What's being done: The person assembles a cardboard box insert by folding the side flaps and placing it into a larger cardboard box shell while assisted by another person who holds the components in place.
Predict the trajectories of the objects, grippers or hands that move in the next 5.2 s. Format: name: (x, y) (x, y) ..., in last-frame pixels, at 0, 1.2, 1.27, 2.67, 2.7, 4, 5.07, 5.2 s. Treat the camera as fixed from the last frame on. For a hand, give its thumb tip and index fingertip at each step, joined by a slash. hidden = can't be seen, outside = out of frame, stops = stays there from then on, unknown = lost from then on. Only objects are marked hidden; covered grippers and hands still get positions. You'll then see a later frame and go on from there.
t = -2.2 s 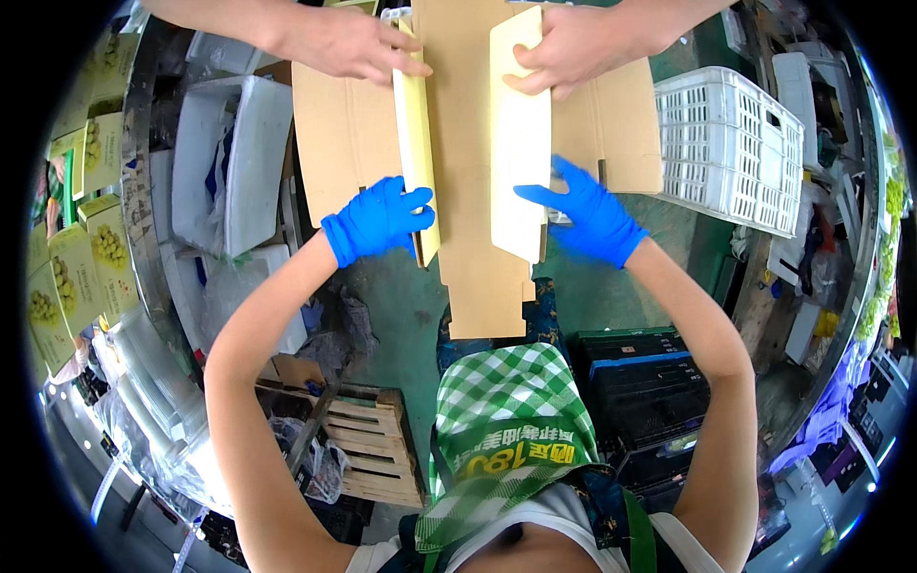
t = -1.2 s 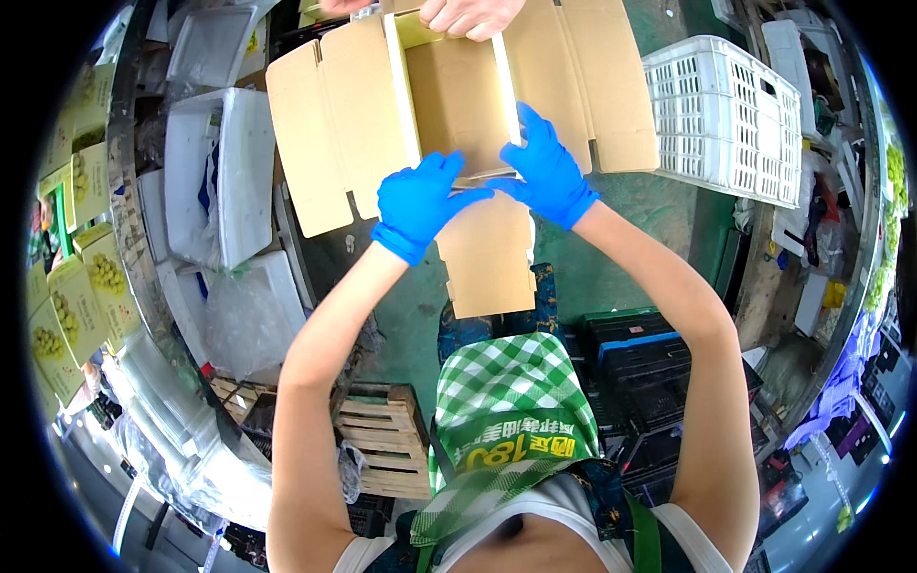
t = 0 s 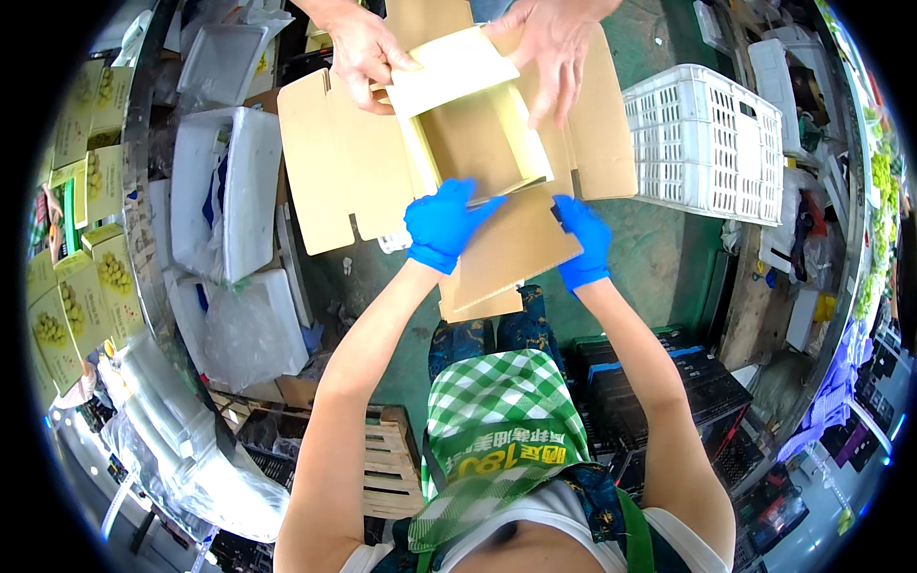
yellow folding cardboard box: (473, 132) (424, 120) (424, 122) (422, 119) (423, 119) (423, 110) (420, 119) (428, 110)
left hand: (495, 204)/(467, 187) (404, 181)/(387, 175) (394, 189)/(366, 178) (402, 209)/(402, 206) (402, 210)/(403, 207) (417, 215)/(379, 176) (352, 200)/(355, 177) (342, 204)/(359, 187)
right hand: (551, 211)/(555, 185) (474, 190)/(450, 140) (476, 193)/(452, 145) (464, 205)/(458, 204) (465, 204)/(459, 203) (417, 201)/(417, 195) (513, 200)/(505, 194) (517, 207)/(503, 206)

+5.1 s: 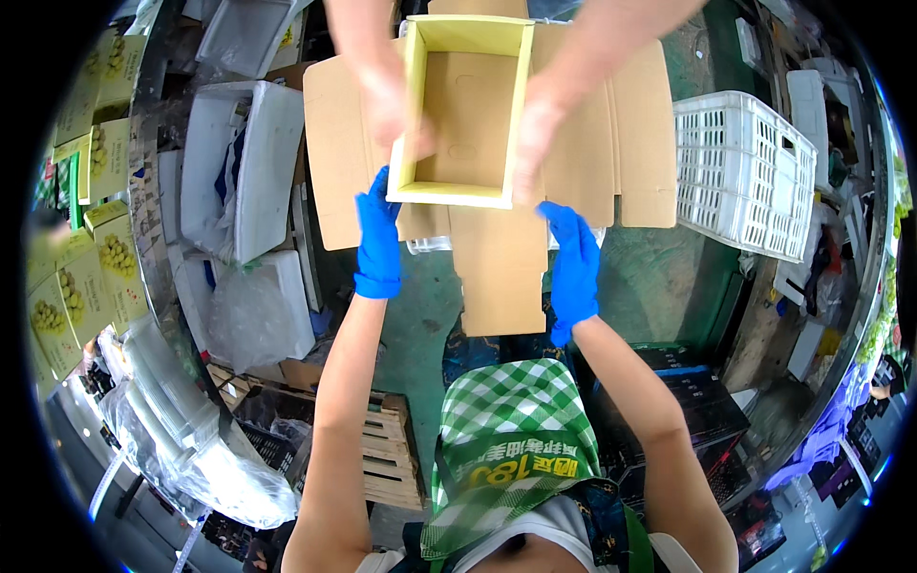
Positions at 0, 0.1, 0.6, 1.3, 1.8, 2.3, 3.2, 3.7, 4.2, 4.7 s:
yellow folding cardboard box: (494, 146) (494, 146) (494, 146) (496, 169) (496, 159) (493, 162) (468, 170) (502, 135) (499, 134) (498, 126)
left hand: (383, 197)/(386, 170) (372, 199)/(389, 181) (363, 213)/(325, 203) (311, 219)/(308, 210) (433, 178)/(391, 156) (420, 195)/(374, 180) (397, 227)/(422, 208) (454, 205)/(444, 196) (495, 204)/(489, 174) (500, 202)/(473, 198)
right hand: (560, 219)/(550, 209) (561, 225)/(545, 220) (608, 221)/(643, 207) (671, 192)/(669, 193) (563, 183)/(591, 149) (570, 188)/(601, 183) (555, 244)/(518, 224) (520, 212)/(530, 203) (510, 205)/(503, 165) (519, 262)/(529, 262)

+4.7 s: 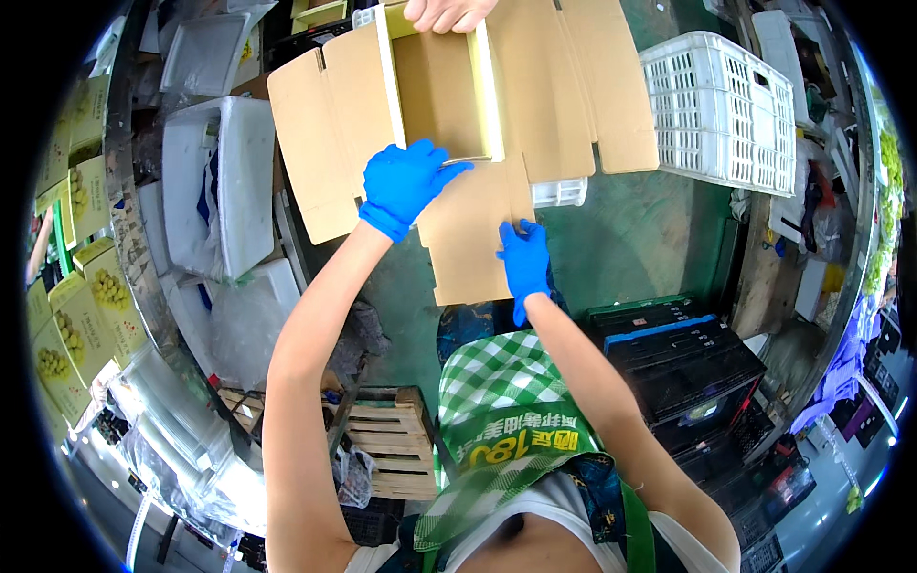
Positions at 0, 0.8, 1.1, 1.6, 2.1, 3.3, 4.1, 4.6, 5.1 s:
yellow folding cardboard box: (441, 89) (443, 97) (445, 100) (451, 94) (449, 88) (442, 107) (430, 108) (424, 108) (427, 98)
left hand: (464, 168)/(436, 169) (461, 179)/(452, 166) (414, 203)/(418, 159) (432, 176)/(391, 133) (451, 190)/(438, 158) (449, 187)/(490, 162) (445, 188)/(484, 169) (318, 174)/(313, 147) (374, 137)/(379, 123)
right hand: (498, 229)/(510, 229) (531, 183)/(501, 151) (503, 164)/(517, 154) (495, 142)/(483, 114) (463, 165)/(458, 158) (624, 107)/(611, 85) (478, 111)/(496, 79) (482, 152)/(494, 83) (483, 111)/(497, 62)

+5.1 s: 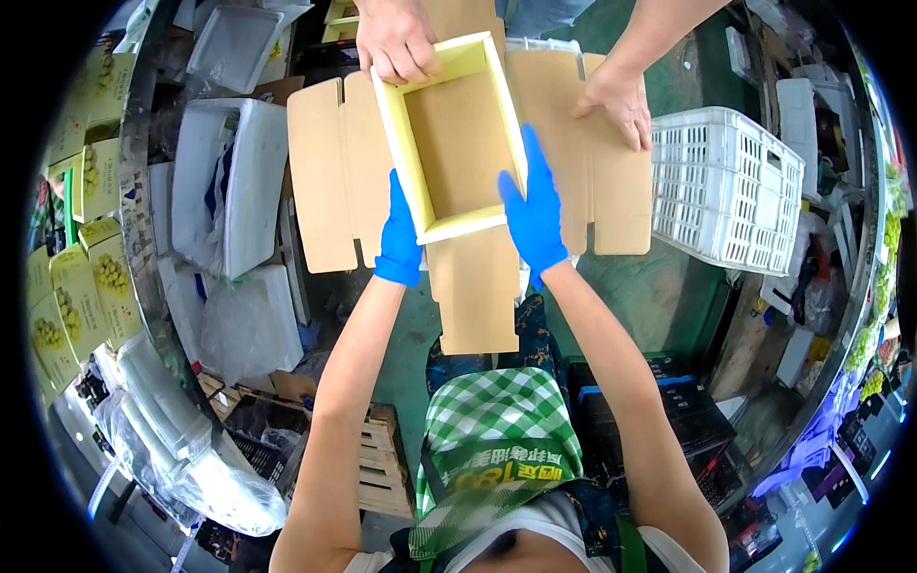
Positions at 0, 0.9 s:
yellow folding cardboard box: (453, 140) outside
left hand: (399, 180)/(404, 163) (310, 232)/(291, 221)
right hand: (508, 177)/(530, 130) (636, 202)/(650, 199)

